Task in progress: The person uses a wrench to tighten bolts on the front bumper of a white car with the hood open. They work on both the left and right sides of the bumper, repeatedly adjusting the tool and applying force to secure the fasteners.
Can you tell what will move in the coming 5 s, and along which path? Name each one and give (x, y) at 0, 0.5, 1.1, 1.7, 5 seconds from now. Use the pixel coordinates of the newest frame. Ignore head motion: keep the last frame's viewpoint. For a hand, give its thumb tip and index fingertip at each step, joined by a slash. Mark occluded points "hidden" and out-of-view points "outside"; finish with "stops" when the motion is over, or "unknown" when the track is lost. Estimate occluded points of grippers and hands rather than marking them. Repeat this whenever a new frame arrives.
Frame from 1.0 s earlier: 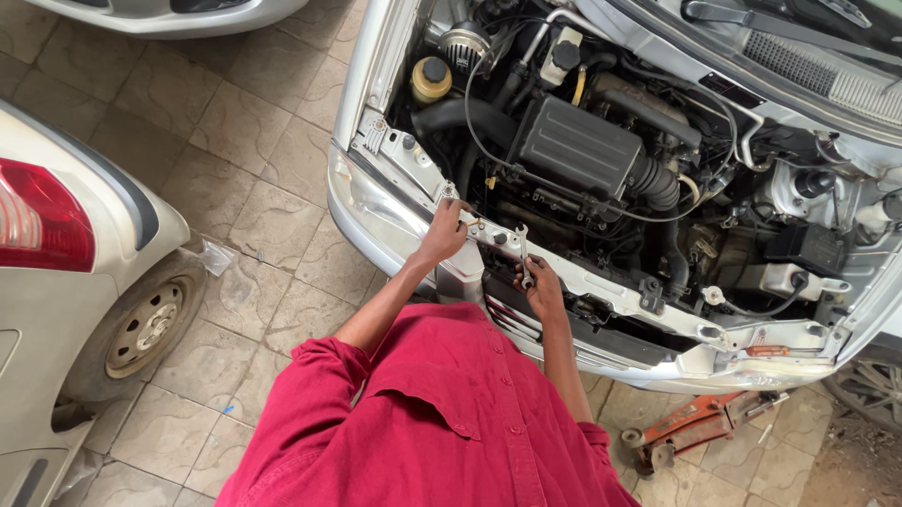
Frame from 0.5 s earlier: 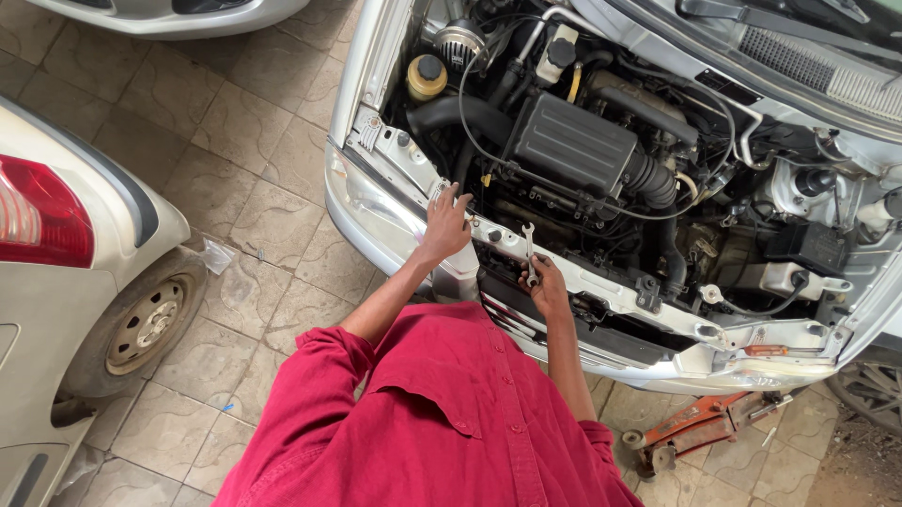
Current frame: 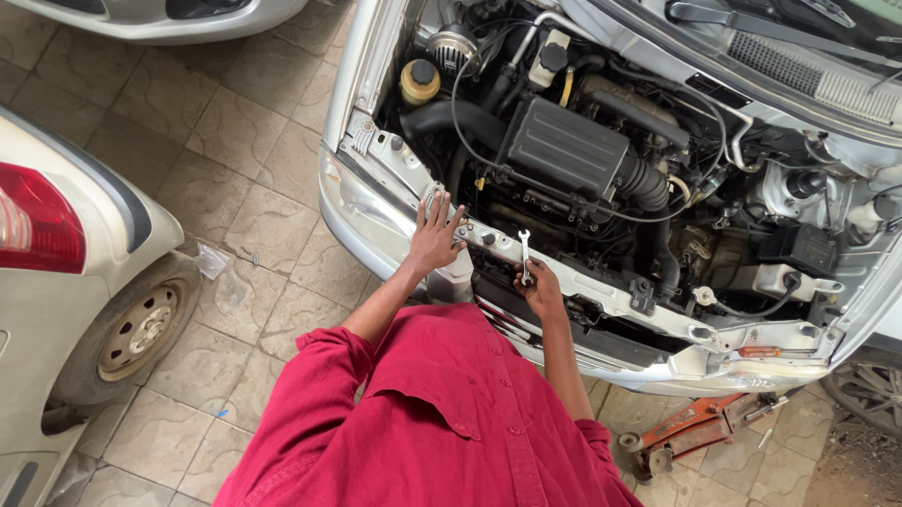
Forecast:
silver open-end wrench: (524, 256) (529, 259) (538, 270) (535, 271) (594, 245)
left hand: (465, 244)/(462, 205) (465, 244)/(462, 205) (459, 212)/(456, 189) (452, 206)/(458, 190) unknown
right hand: (529, 259)/(524, 256) (532, 263)/(527, 259) (534, 276)/(535, 271) (537, 279)/(536, 277) (592, 246)/(596, 243)

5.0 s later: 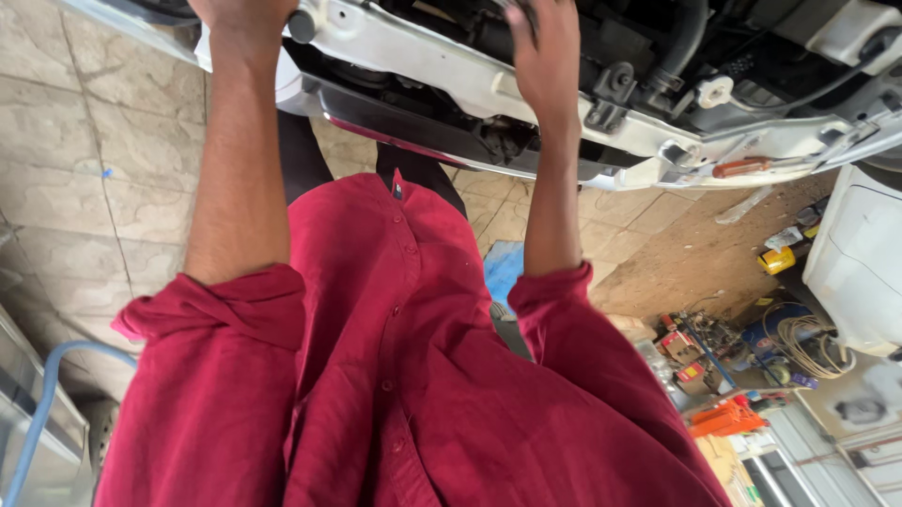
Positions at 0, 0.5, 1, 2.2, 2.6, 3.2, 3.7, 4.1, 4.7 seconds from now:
silver open-end wrench: (516, 8) (545, 176) (583, 273) (833, 127) (830, 139) (826, 155) (834, 141) stops
right hand: (510, 12)/(520, 1) (553, 192)/(553, 190) (576, 280)/(569, 275) (835, 118)/(840, 113) (803, 98)/(810, 98) (829, 146)/(823, 148) (838, 143)/(825, 147) (833, 138)/(816, 152) (830, 137)/(825, 148)

